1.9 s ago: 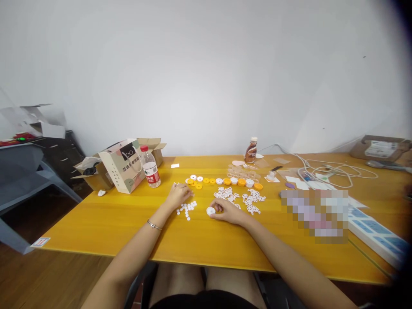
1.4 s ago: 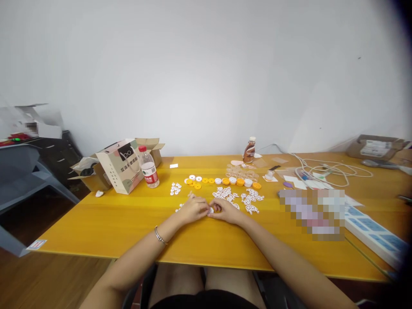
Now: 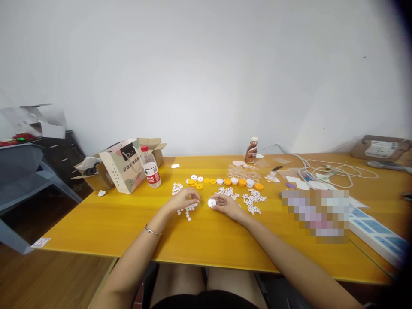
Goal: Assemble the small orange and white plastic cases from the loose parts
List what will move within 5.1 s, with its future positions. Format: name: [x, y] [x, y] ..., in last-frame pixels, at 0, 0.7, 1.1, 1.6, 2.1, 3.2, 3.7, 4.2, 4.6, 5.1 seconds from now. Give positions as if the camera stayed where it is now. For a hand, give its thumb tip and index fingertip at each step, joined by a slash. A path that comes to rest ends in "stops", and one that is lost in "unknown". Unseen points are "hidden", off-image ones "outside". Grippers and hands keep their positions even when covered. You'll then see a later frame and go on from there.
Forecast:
orange round case half: [234, 180] [234, 180] [234, 180] [234, 180] [234, 180] [234, 180] [234, 180] [225, 180] [217, 179] [208, 191]
left hand: [199, 201]/[200, 200] [192, 208]/[191, 208] [210, 204]/[211, 205] [203, 197]/[205, 197] [196, 205]/[196, 205] [209, 203]/[209, 204] [209, 196]/[207, 199] [229, 185]/[231, 183] [216, 182]/[216, 182] [208, 194]/[208, 187]

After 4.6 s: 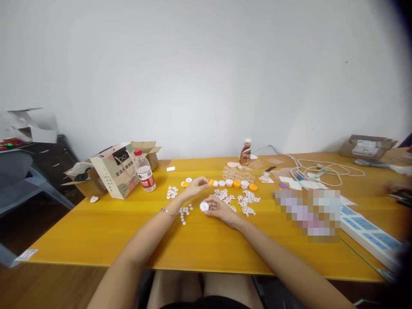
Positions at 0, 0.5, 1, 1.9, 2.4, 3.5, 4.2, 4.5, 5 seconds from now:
white round case half: [204, 206] [208, 200] [210, 200] [208, 200] [208, 201] [207, 201] hidden hidden hidden
orange round case half: [211, 182] [202, 194] [204, 197] [206, 198] [205, 199] [204, 199] [205, 210] [210, 218] [210, 218]
left hand: [211, 185]/[210, 185] [202, 197]/[202, 190] [207, 201]/[206, 195] [208, 201]/[206, 200] [208, 202]/[207, 200] [206, 203]/[207, 202] [205, 215]/[209, 210] [212, 219]/[215, 211] [213, 199]/[214, 201]
right hand: [206, 213]/[204, 203] [206, 205]/[210, 197] [207, 203]/[211, 197] [209, 205]/[207, 197] [208, 204]/[207, 197] [206, 205]/[204, 198] [232, 186]/[233, 186] [237, 194]/[244, 195] [233, 198]/[239, 199]

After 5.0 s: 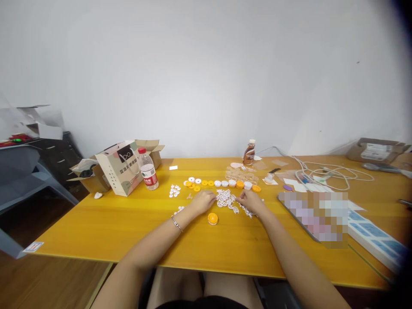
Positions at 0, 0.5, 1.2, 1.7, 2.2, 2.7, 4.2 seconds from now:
small white perforated wheel: hidden [233, 192] [217, 199] [217, 203] hidden hidden [216, 197]
right hand: [236, 198]/[241, 200] [232, 191]/[235, 192] [216, 201]/[216, 199] [217, 201]/[216, 200] [216, 201]/[216, 203] [226, 189]/[227, 191] [217, 200]/[214, 195]

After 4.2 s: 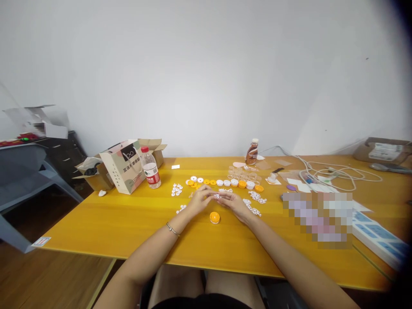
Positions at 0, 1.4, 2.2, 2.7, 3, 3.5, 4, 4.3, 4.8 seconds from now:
orange round case half: [215, 217] [215, 218] [218, 217] [215, 208] [218, 200] [214, 208] stops
small white perforated wheel: [216, 197] [213, 213] [219, 213] [215, 204] [216, 197] [213, 202] hidden hidden hidden
clear plastic dome cover: hidden hidden hidden [221, 176] [212, 192] [213, 200] [213, 199] [212, 199] [213, 203]
left hand: [215, 196]/[219, 193] [217, 215]/[216, 213] [233, 175]/[234, 171] [219, 174]/[219, 171] [210, 191]/[210, 185] [210, 201]/[217, 196] [213, 199]/[215, 192] [212, 201]/[213, 190] [213, 207]/[217, 200]
right hand: [219, 199]/[216, 194] [217, 223]/[214, 213] [220, 225]/[217, 214] [216, 214]/[217, 206] [215, 204]/[217, 199] [214, 207]/[212, 209] [214, 205]/[211, 204] stops

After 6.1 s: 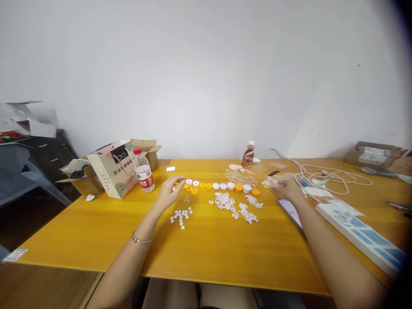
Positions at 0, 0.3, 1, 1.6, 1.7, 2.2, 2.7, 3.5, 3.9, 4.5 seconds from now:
orange disc with center hole: [194, 191] [194, 191] [194, 191] [201, 203] [202, 206] [209, 217] [210, 220] [214, 212] [213, 212] [210, 215]
small white disc: hidden hidden [202, 212] [206, 222] [206, 222] hidden hidden hidden hidden hidden
left hand: [184, 183]/[187, 181] [166, 194]/[168, 192] [198, 211]/[199, 211] [196, 192]/[195, 195] [198, 194]/[197, 196] [203, 218]/[203, 220] [201, 208]/[205, 205] [181, 195]/[183, 196] [185, 200]/[184, 203] [197, 204]/[194, 206]

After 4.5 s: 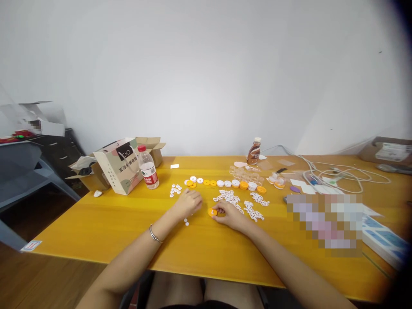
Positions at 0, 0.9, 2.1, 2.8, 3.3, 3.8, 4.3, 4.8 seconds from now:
orange disc with center hole: [214, 212] [213, 213] [210, 207] [210, 206] [204, 196] [206, 199] stops
left hand: [201, 201]/[198, 203] [212, 213]/[212, 213] [204, 206]/[206, 203] [195, 206]/[195, 205] [194, 204]/[195, 207] [202, 201]/[202, 202] [204, 205]/[206, 204] [205, 212]/[205, 211]
right hand: [215, 216]/[213, 213] [213, 217]/[214, 216] [210, 210]/[210, 203] [210, 210]/[211, 202] [204, 202]/[205, 195] [206, 204]/[206, 197] stops

